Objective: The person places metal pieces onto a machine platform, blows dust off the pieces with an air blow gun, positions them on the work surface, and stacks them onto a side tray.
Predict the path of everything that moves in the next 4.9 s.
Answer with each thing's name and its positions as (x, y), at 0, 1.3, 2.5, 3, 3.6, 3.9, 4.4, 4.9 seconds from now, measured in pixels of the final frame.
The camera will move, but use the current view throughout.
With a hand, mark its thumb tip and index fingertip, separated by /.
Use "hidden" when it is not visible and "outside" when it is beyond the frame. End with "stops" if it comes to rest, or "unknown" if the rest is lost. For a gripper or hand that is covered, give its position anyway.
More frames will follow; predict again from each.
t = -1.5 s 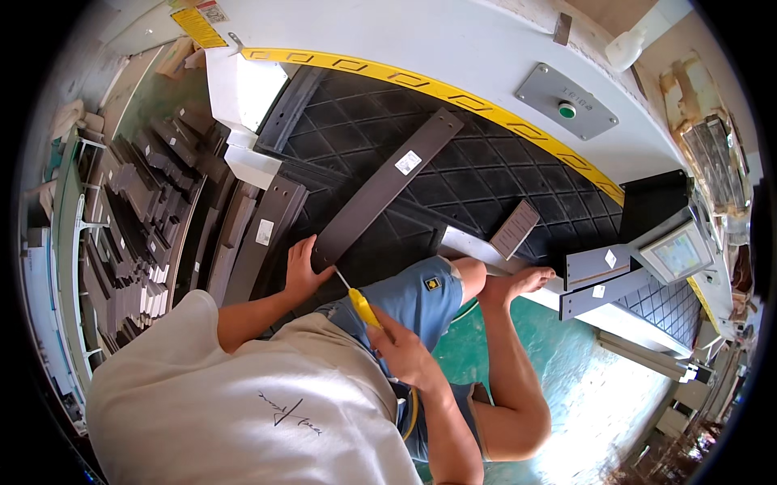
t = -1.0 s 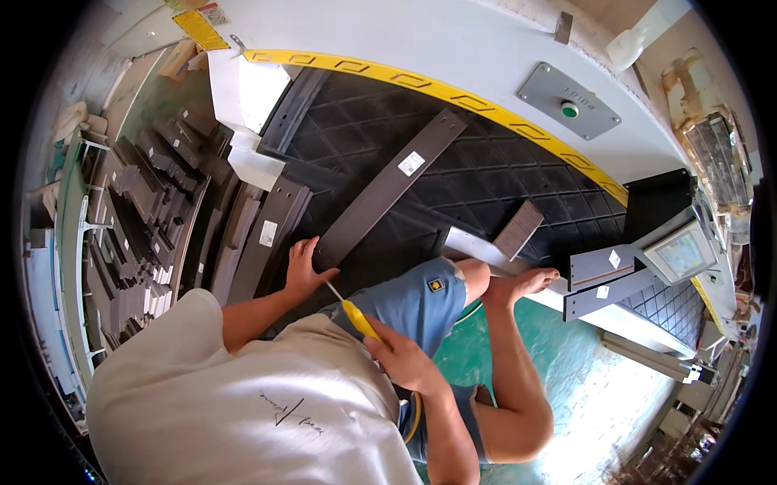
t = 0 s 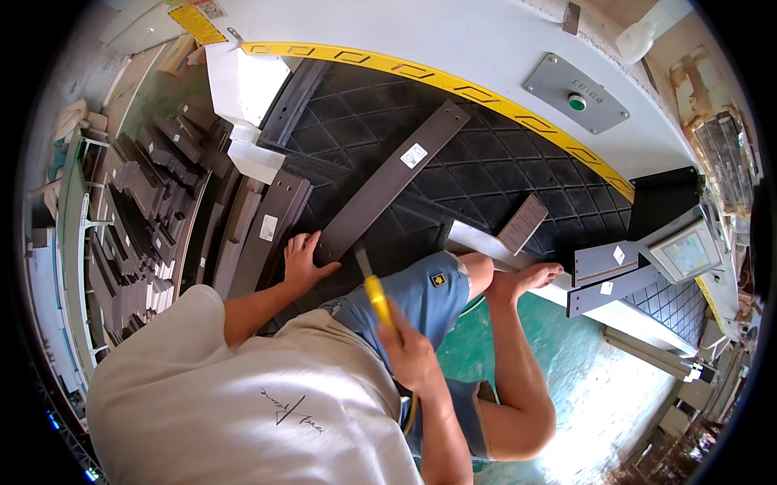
long dark brown plank with white label: (395, 178) (370, 223) (379, 191) (379, 187) (361, 177) (361, 169) (375, 186) (376, 181)
yellow air blow gun: (379, 299) (436, 233) (401, 283) (398, 317) (420, 292) (394, 310) (372, 314) (425, 166)
left hand: (335, 267)/(316, 232) (340, 278)/(328, 242) (334, 255)/(332, 225) (337, 249)/(331, 220) (338, 219)/(334, 195) (345, 208)/(338, 183) (310, 262)/(314, 244) (326, 290)/(346, 269)
right hand: (374, 334)/(380, 310) (429, 251)/(437, 240) (422, 290)/(415, 280) (416, 327)/(410, 337) (419, 319)/(415, 305) (405, 328)/(403, 311) (381, 329)/(387, 309) (417, 177)/(433, 167)

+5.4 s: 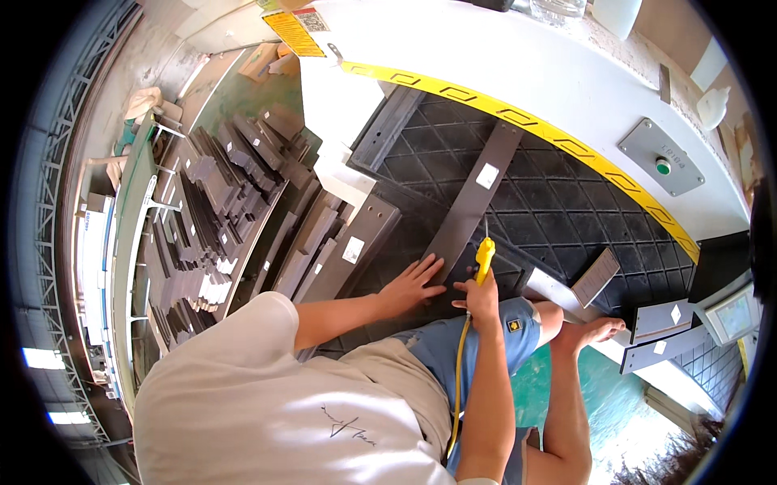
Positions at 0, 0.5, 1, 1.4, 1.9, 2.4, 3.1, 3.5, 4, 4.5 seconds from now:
long dark brown plank with white label: (474, 198) (474, 165) (463, 165) (464, 164) (465, 163) (466, 165) (464, 171) stops
yellow air blow gun: (484, 257) (496, 269) (522, 293) (562, 294) (621, 291) (605, 288) (525, 434) (522, 435) (514, 426) (506, 424)
left hand: (427, 301)/(444, 288) (444, 257)/(461, 243) (428, 250)/(441, 230) (431, 251)/(443, 230) (430, 250)/(442, 231) (429, 252)/(441, 232) (560, 247)/(557, 246) (587, 278)/(580, 263) (590, 267)/(580, 265) (583, 282)/(579, 270)
right hand: (468, 284)/(475, 264) (474, 288)/(482, 273) (495, 316)/(505, 295) (530, 320)/(548, 294) (581, 315)/(599, 283) (567, 315)/(573, 292) (500, 435)/(500, 429) (489, 447)/(504, 423) (519, 442)/(500, 414) (508, 439)/(495, 416)

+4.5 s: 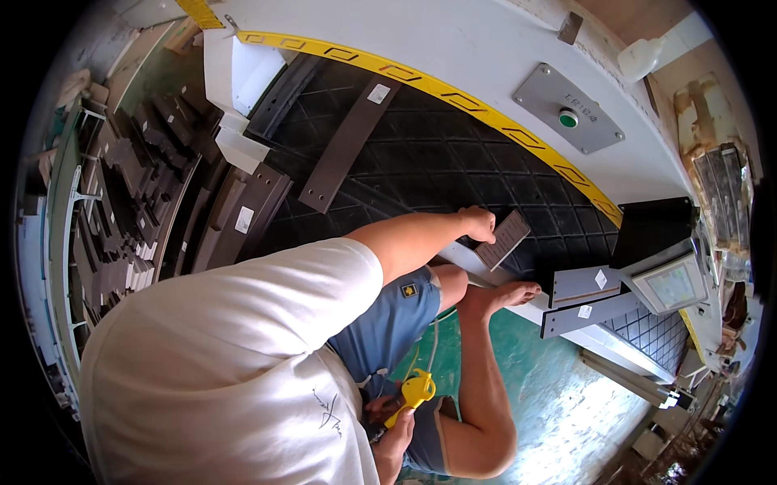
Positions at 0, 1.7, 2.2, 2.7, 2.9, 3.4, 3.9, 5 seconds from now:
long dark brown plank with white label: (352, 132) (352, 132) (352, 132) (352, 132) (352, 132) (352, 132) (352, 132) (359, 158)
yellow air blow gun: (415, 393) (388, 338) (395, 391) (390, 377) (391, 376) (379, 379) (398, 380) (355, 286)
left hand: (492, 245)/(489, 232) outside (400, 258)/(392, 246) (393, 258)/(377, 249) (392, 257)/(375, 248) (390, 242)/(385, 233) (372, 181)/(377, 157) (334, 221)/(327, 187)
right hand: (418, 409)/(404, 384) (384, 350)/(379, 344) (390, 407)/(380, 393) (376, 396)/(366, 388) (382, 392)/(374, 379) (381, 390)/(371, 386) (386, 400)/(382, 388) (349, 302)/(353, 305)

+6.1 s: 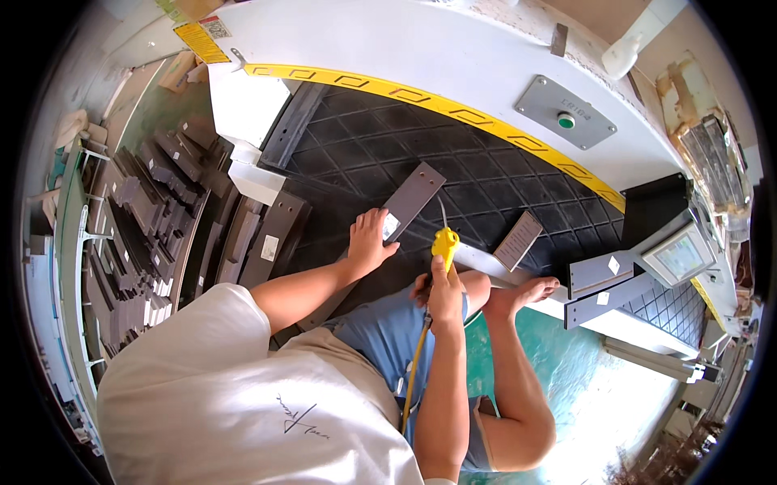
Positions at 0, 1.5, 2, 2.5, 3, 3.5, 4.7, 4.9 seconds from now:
long dark brown plank with white label: (379, 238) (403, 161) (399, 158) (380, 158) (379, 146) (371, 143) (364, 143) (387, 146)
yellow air blow gun: (444, 247) (418, 321) (422, 319) (427, 319) (428, 316) (480, 273) (495, 371) (538, 443)
left hand: (394, 244)/(387, 210) (399, 264)/(424, 231) (388, 261)/(409, 251) (352, 262)/(365, 252) (354, 240)/(367, 226) (345, 234)/(355, 216) (340, 235)/(351, 212) (339, 234)/(344, 198)
right hand: (441, 253)/(429, 262) (416, 334)/(411, 335) (408, 343)/(404, 328) (411, 343)/(410, 324) (413, 343)/(414, 322) (458, 304)/(460, 276) (472, 391)/(489, 372) (498, 418)/(533, 394)

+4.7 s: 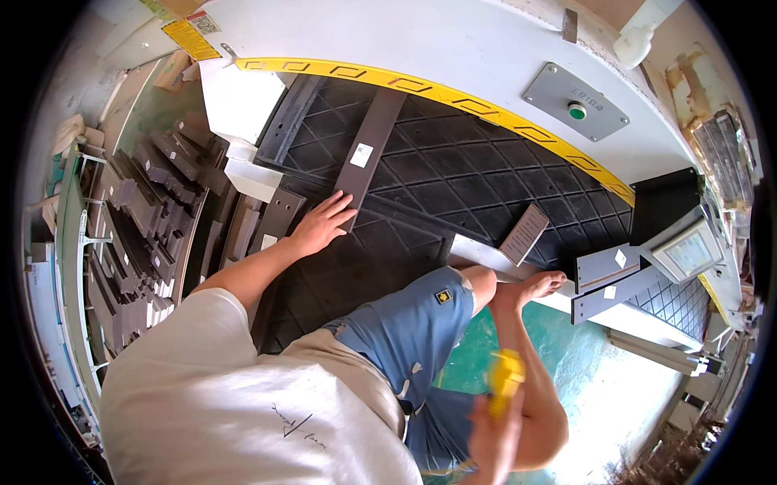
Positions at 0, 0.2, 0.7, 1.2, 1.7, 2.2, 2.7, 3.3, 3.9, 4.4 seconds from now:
long dark brown plank with white label: (370, 138) (394, 141) (375, 139) (385, 142) stops
yellow air blow gun: (505, 377) (547, 452) (416, 366) (426, 339) (394, 368) stops
left hand: (346, 233)/(357, 209) (344, 232)/(350, 195) (359, 217)/(338, 192) (504, 232)/(500, 221) (521, 230)/(511, 227) (519, 236)/(509, 229) (515, 243)/(509, 234) (511, 250)/(507, 233) (515, 246)/(508, 233) (511, 252)/(508, 233)
right hand: (481, 398)/(498, 378) (508, 428)/(544, 402) (407, 395)/(436, 362) (420, 373)/(444, 331) (401, 389)/(412, 350) (396, 386)/(408, 344) (399, 387)/(411, 344) (401, 386)/(413, 345) (402, 386)/(415, 343) (398, 389)/(409, 347)

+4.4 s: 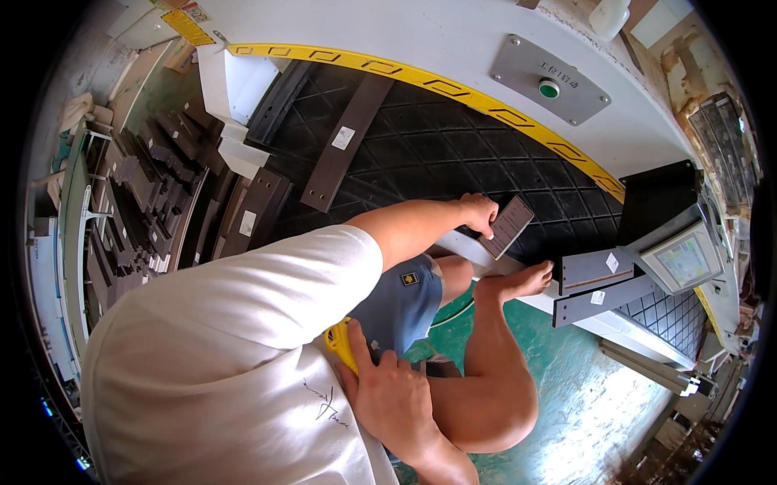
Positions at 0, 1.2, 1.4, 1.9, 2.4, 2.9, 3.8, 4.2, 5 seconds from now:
long dark brown plank with white label: (353, 124) (353, 124) (353, 124) (347, 124) (347, 137) (358, 196) (365, 201) stops
yellow air blow gun: (341, 342) (350, 359) (382, 376) (377, 412) (354, 309) (425, 218) (437, 226) (332, 321) (429, 205)
left hand: (489, 240)/(488, 221) (494, 233)/(487, 220) (473, 220)/(471, 210) (349, 169)/(334, 143) (345, 195)/(329, 163) (330, 266)/(322, 233) (327, 273)/(321, 238) (306, 295)/(295, 255) (307, 293)/(294, 255)
right hand: (342, 368)/(356, 326) (350, 382)/(367, 339) (373, 392)/(394, 355) (392, 420)/(393, 395) (359, 320)/(349, 314) (425, 220)/(414, 224) (430, 234)/(419, 236) (335, 326)/(341, 320) (435, 206)/(428, 207)

